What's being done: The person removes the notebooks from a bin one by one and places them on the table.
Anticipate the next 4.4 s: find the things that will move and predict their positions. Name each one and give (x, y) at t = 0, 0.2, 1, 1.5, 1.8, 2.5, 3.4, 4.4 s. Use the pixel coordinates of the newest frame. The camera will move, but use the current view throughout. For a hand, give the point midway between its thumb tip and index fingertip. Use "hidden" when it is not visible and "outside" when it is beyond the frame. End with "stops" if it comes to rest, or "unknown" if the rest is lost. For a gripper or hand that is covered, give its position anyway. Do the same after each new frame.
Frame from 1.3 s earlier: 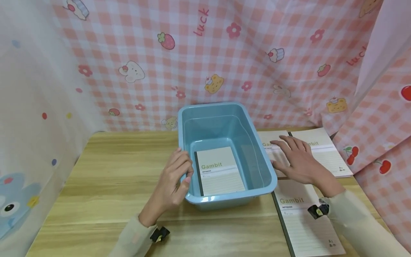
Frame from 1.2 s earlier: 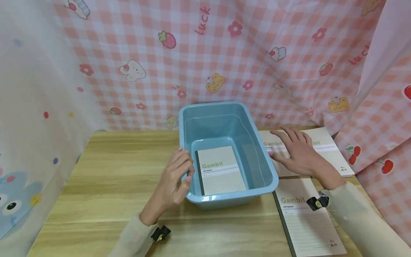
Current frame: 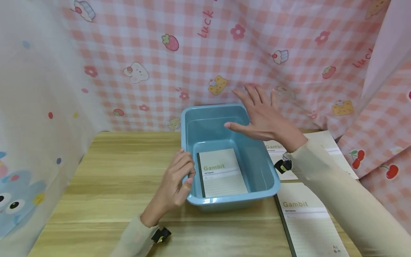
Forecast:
white Gambit notebook: (222, 173) (222, 173) (222, 173) (222, 173) (222, 173) (219, 174) (220, 170) (227, 145)
right hand: (229, 107) (221, 106) (196, 128) (193, 139) (194, 144) (197, 156) (198, 154) (197, 116)

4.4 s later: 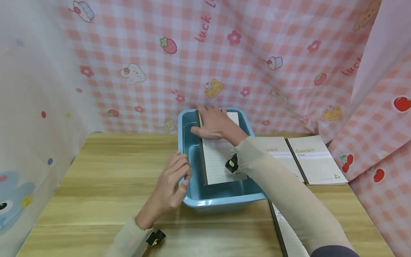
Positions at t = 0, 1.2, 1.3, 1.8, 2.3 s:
white Gambit notebook: (223, 146) (270, 114) (278, 118) (312, 147) (335, 181)
right hand: (193, 119) (235, 86) (244, 90) (273, 119) (297, 149)

